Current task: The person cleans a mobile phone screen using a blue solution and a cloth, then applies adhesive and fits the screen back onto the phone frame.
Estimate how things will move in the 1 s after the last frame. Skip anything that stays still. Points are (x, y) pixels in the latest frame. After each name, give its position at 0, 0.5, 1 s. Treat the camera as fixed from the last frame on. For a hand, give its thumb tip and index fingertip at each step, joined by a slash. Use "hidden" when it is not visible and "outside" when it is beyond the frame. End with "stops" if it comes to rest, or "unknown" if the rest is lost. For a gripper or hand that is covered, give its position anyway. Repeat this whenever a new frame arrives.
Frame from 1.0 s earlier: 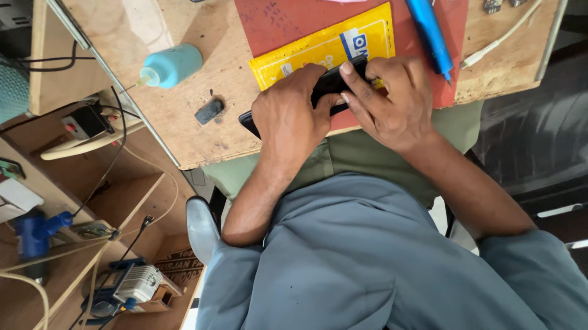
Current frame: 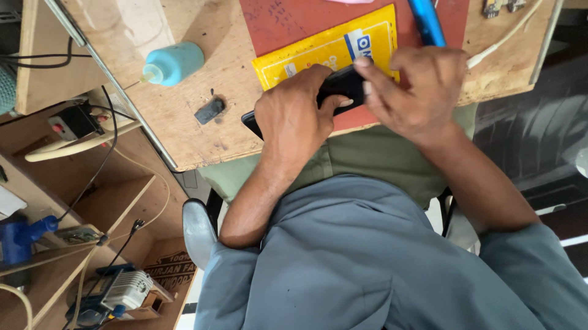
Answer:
right hand: (373, 81)/(358, 58) (373, 85)/(379, 45) (350, 114)/(353, 84)

